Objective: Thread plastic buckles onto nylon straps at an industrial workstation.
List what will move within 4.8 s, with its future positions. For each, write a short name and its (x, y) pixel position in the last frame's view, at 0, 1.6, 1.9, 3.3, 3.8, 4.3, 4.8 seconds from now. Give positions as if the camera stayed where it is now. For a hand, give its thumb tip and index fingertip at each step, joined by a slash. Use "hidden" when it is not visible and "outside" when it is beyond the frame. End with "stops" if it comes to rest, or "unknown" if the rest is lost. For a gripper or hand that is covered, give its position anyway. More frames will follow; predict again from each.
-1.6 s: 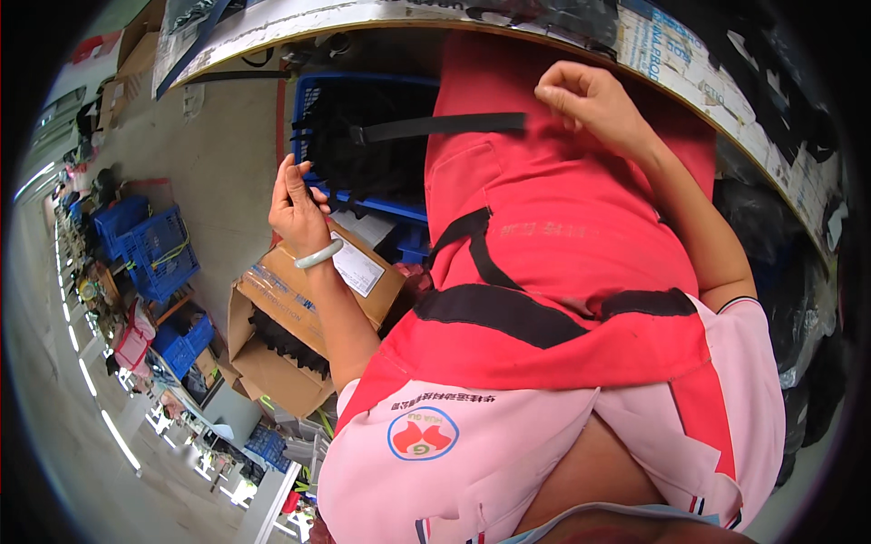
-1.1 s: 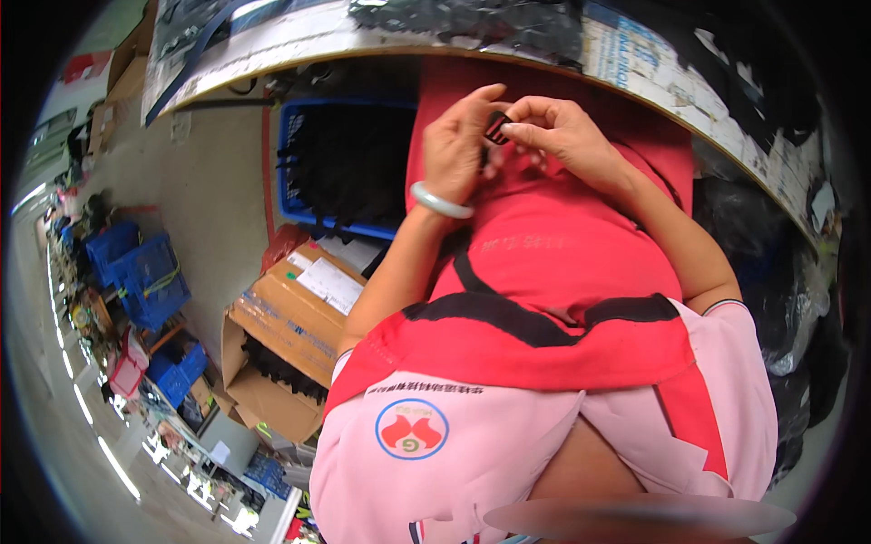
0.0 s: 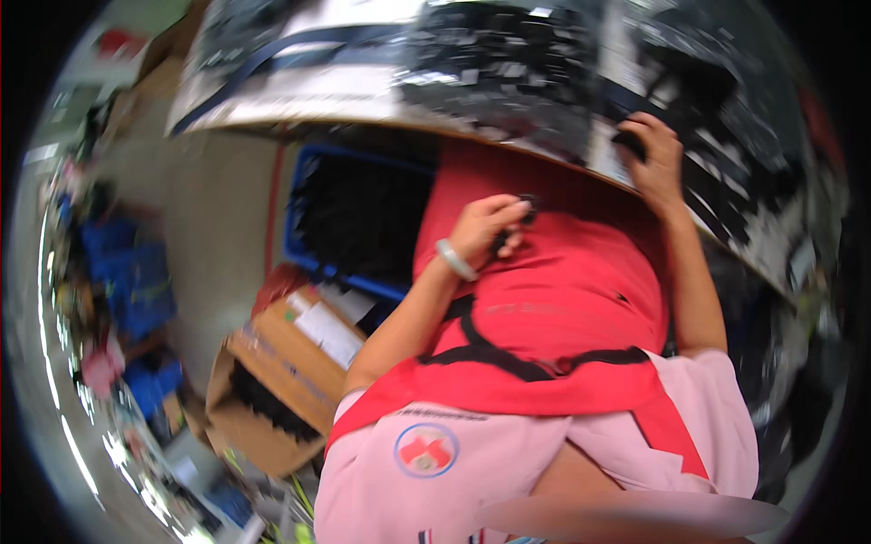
black plastic buckle: (527, 207) (537, 219) (540, 210) (542, 178) stops
left hand: (522, 204)/(524, 218) (532, 218)/(535, 222) (536, 209)/(540, 212) (539, 194)/(536, 181) (541, 195)/(540, 176) (536, 193)/(540, 178) (538, 198)/(540, 185)
right hand: (623, 148)/(626, 129) (647, 120)/(649, 115) (787, 119)/(791, 115) (570, 203)/(561, 210) (572, 200)/(564, 210) (573, 197)/(567, 201) (575, 194)/(568, 200)

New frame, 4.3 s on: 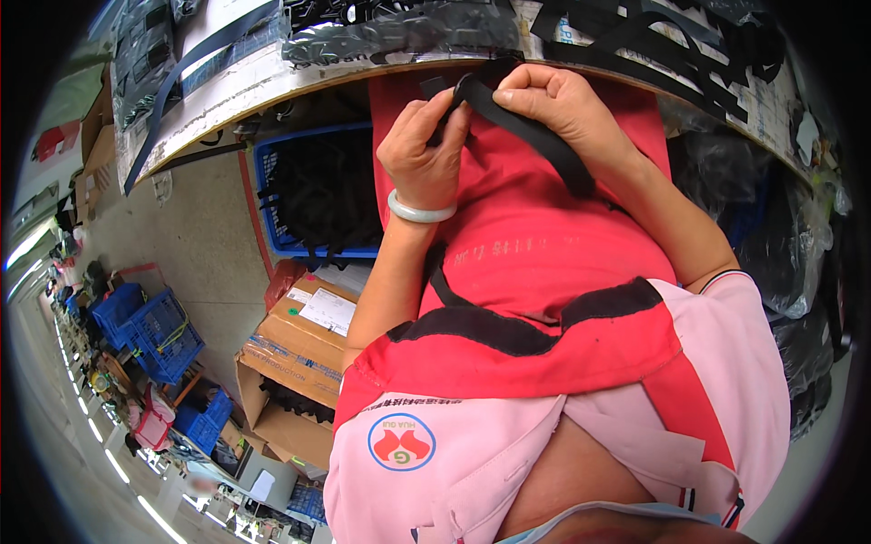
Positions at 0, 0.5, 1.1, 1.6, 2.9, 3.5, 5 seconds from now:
black plastic buckle: (464, 87) (467, 92) (468, 96) (477, 100) (498, 116) (248, 237) hidden
black nylon strap: (538, 137) (549, 130) (542, 143) (543, 149) (507, 137) (245, 246) hidden
left hand: (463, 107)/(457, 88) (468, 112)/(463, 96) (471, 117)/(464, 104) (478, 124)/(472, 110) (489, 119)/(490, 108) (479, 129)/(484, 119) (431, 120)/(457, 123)
right hand: (502, 95)/(499, 102) (505, 91)/(503, 101) (499, 97)/(495, 104) (492, 98)/(485, 94) (509, 106)/(509, 122) (279, 198)/(275, 185) (486, 125)/(481, 130)

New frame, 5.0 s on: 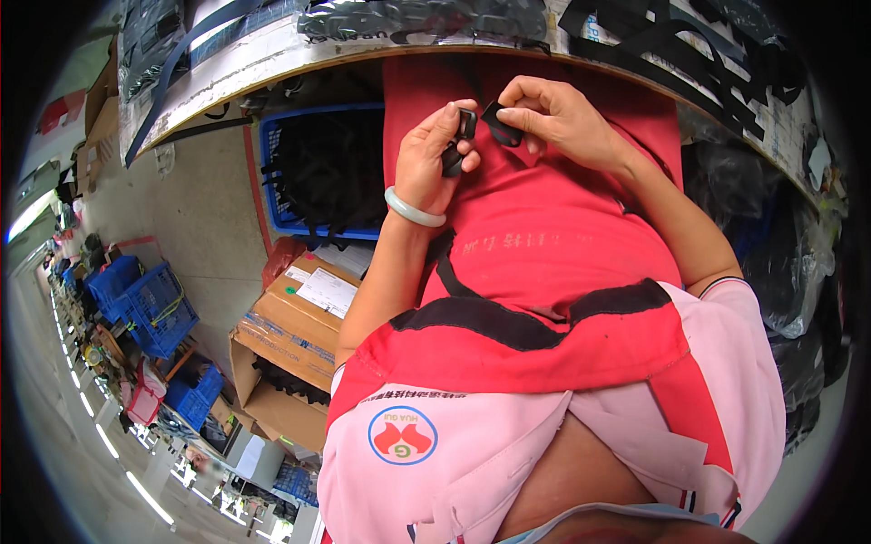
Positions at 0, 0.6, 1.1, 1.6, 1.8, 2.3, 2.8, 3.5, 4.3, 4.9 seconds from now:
black plastic buckle: (467, 125) (473, 116) (474, 122) (482, 117) (486, 110) (487, 102) (493, 99) hidden hidden hidden
black plastic buckle: hidden hidden hidden hidden hidden hidden hidden (301, 195) (481, 138) (495, 159)
black nylon strap: hidden hidden hidden hidden hidden hidden hidden (601, 63) (625, 137) (610, 130)
left hand: (447, 105)/(473, 109) (453, 100)/(473, 117) (459, 99)/(477, 119) (472, 98)/(488, 115) (467, 104)/(485, 111) (480, 97)/(482, 102) (479, 102)/(481, 97) (285, 195)/(286, 177) (464, 125)/(485, 107) (473, 122)/(496, 109)
right hand: (505, 114)/(498, 119) (492, 109)/(489, 115) (487, 120)/(487, 127) (493, 107)/(483, 90) (494, 108)/(481, 92) (508, 105)/(507, 96) (504, 89)/(502, 96) (602, 71)/(604, 50) (502, 147)/(477, 119) (507, 162)/(493, 138)

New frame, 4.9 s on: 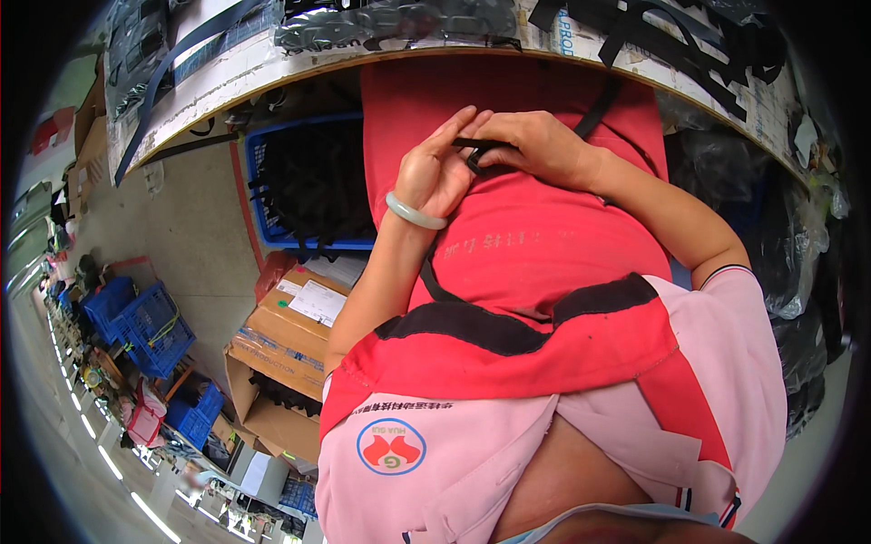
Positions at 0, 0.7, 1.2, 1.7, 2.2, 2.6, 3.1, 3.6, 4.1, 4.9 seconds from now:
black plastic buckle: (475, 159) (473, 125) (467, 103) (472, 97) (466, 98) (472, 104) (443, 118) hidden hidden hidden
black nylon strap: (588, 122) (531, 157) (520, 140) (519, 138) (491, 129) (487, 129) (453, 130) hidden hidden hidden
left hand: (451, 124)/(474, 110) (471, 133)/(469, 115) (464, 119)/(458, 106) (454, 113)/(442, 89) (458, 107)/(459, 98) (463, 115)/(462, 102) (427, 128)/(434, 111) (272, 227)/(264, 223) (356, 16)/outside outside
right hand: (487, 162)/(471, 139) (478, 113)/(470, 117) (487, 106)/(488, 126) (484, 94)/(475, 100) (494, 118)/(512, 136) (489, 107)/(503, 125) (485, 133)/(475, 127) (486, 125)/(469, 101) (491, 133)/(482, 119) (490, 125)/(480, 117)

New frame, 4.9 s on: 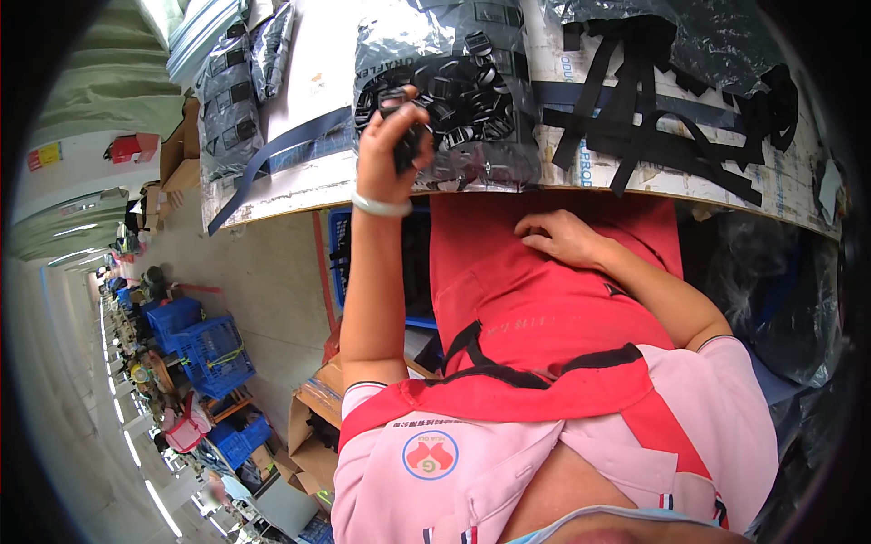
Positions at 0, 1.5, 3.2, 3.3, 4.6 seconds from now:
handful of black plastic buckles: (406, 143) (506, 265) (493, 270) (494, 271) (476, 296)
black plastic buckle: hidden (529, 216) (520, 218) (520, 219) (507, 261)
black nylon strap: hidden (622, 163) (558, 309) (558, 310) (505, 245)
left hand: (408, 109)/(413, 93) (525, 220)/(532, 221) (511, 217)/(526, 220) (514, 219)/(527, 222) (495, 265)/(501, 258)
right hand: (528, 241)/(522, 233) (656, 167)/(642, 152) (530, 237)/(525, 225) (530, 239)/(525, 229) (530, 205)/(535, 217)

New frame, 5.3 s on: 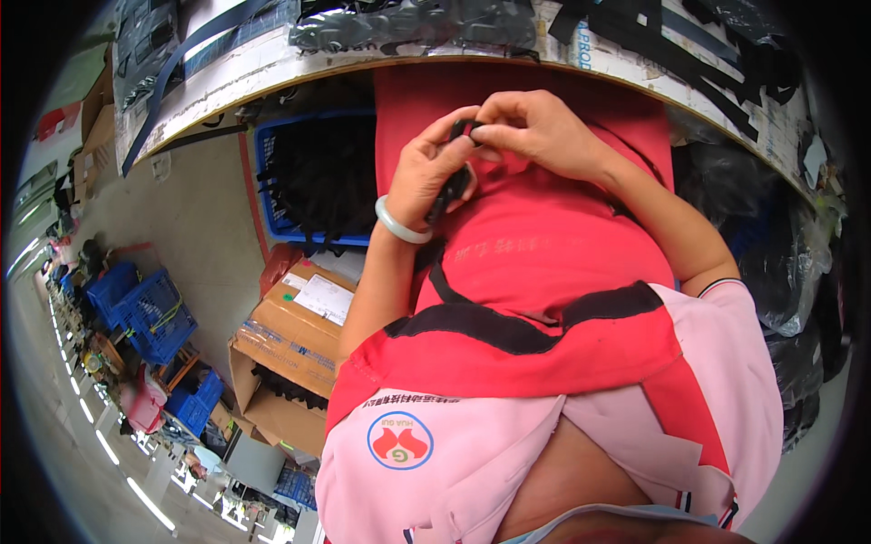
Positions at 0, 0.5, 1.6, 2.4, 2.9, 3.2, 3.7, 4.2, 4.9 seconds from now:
handful of black plastic buckles: (448, 194) (474, 184) (491, 155) (490, 150) (489, 146) (487, 146) (487, 149) (443, 187) (443, 172)
black plastic buckle: (465, 132) (501, 139) (512, 99) (524, 105) (505, 97) (511, 98) (510, 103) (479, 155) hidden
black nylon strap: hidden hidden (563, 153) (565, 143) (533, 118) (527, 130) (521, 134) (495, 131) hidden
left hand: (470, 137)/(480, 116) (499, 148)/(505, 118) (511, 114)/(513, 113) (513, 120)/(513, 106) (501, 100)/(505, 101) (504, 108)/(504, 97) (499, 110)/(500, 98) (458, 153)/(470, 152) (441, 123)/(460, 113)
right hand: (481, 135)/(482, 135) (511, 128)/(505, 137) (545, 118)/(542, 131) (536, 89)/(523, 104) (544, 103)/(542, 94) (528, 114)/(531, 101) (525, 120)/(523, 99) (515, 99)/(517, 109) (476, 140)/(477, 146)

